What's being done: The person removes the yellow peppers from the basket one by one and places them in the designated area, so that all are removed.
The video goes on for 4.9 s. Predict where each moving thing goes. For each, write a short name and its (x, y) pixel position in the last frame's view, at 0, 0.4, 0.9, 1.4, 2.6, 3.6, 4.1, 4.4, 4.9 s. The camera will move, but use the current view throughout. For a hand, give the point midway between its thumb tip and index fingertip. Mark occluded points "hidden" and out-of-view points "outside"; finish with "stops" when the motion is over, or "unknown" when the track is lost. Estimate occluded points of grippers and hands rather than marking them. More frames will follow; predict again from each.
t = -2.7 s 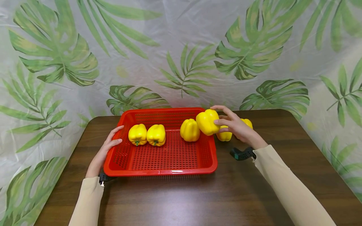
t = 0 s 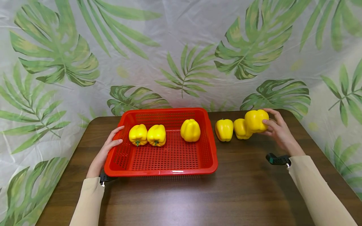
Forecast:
yellow bell pepper: (257, 121) (262, 122) (264, 125) (264, 127) (262, 129) stops
right hand: (265, 115) (270, 117) (272, 119) (272, 121) (270, 123) (275, 118) (260, 115) (248, 115) (228, 115)

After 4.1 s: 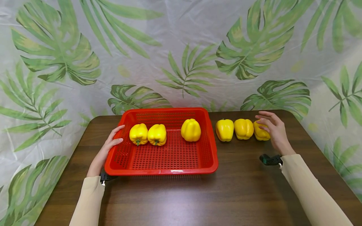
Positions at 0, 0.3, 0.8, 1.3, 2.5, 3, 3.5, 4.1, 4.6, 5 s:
right hand: (261, 116) (248, 115) (229, 115) (214, 112) (182, 117) (170, 124) (164, 128) (161, 130) stops

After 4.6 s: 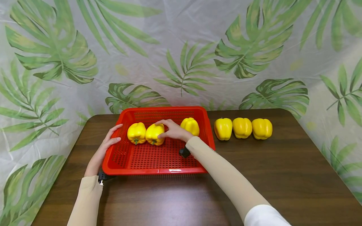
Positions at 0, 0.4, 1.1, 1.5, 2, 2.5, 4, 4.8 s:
yellow bell pepper: (155, 134) (155, 135) (156, 137) (157, 134) (161, 130) (166, 127) (192, 120) (204, 118)
right hand: (159, 131) (158, 131) (158, 133) (159, 131) (161, 127) (165, 124) (193, 112) (209, 109)

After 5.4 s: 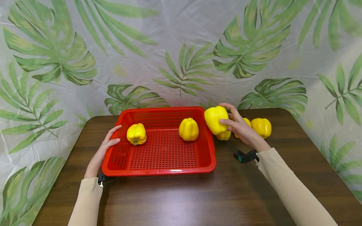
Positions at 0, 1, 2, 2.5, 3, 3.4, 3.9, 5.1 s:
yellow bell pepper: (217, 120) (226, 130) (230, 143) (230, 150) stops
right hand: (221, 112) (231, 122) (235, 135) (236, 143) (237, 144) (238, 142) (242, 135) (218, 121)

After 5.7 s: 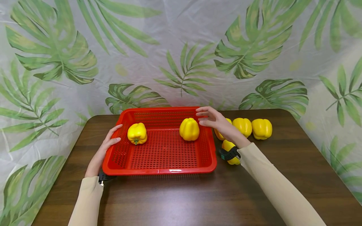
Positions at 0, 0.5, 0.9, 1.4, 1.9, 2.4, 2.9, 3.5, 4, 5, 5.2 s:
yellow bell pepper: (189, 129) (189, 129) (189, 129) (184, 131) (181, 135) (179, 136) (177, 138) (178, 135) (179, 130) (166, 138) (166, 138)
right hand: (201, 116) (191, 115) (188, 116) (184, 122) (181, 128) (177, 132) (176, 134) (176, 131) (181, 126) (178, 130) (176, 132)

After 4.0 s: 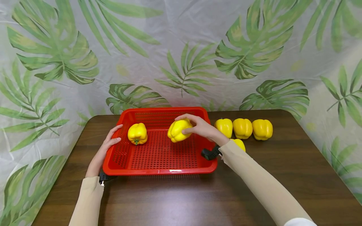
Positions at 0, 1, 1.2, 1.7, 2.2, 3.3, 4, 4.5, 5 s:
yellow bell pepper: (180, 131) (166, 138) (166, 138) (167, 138) (171, 135) (170, 135) (169, 133) (172, 128) (179, 127)
right hand: (181, 126) (178, 130) (177, 132) (174, 133) (172, 132) (172, 131) (171, 128) (175, 124) (182, 122)

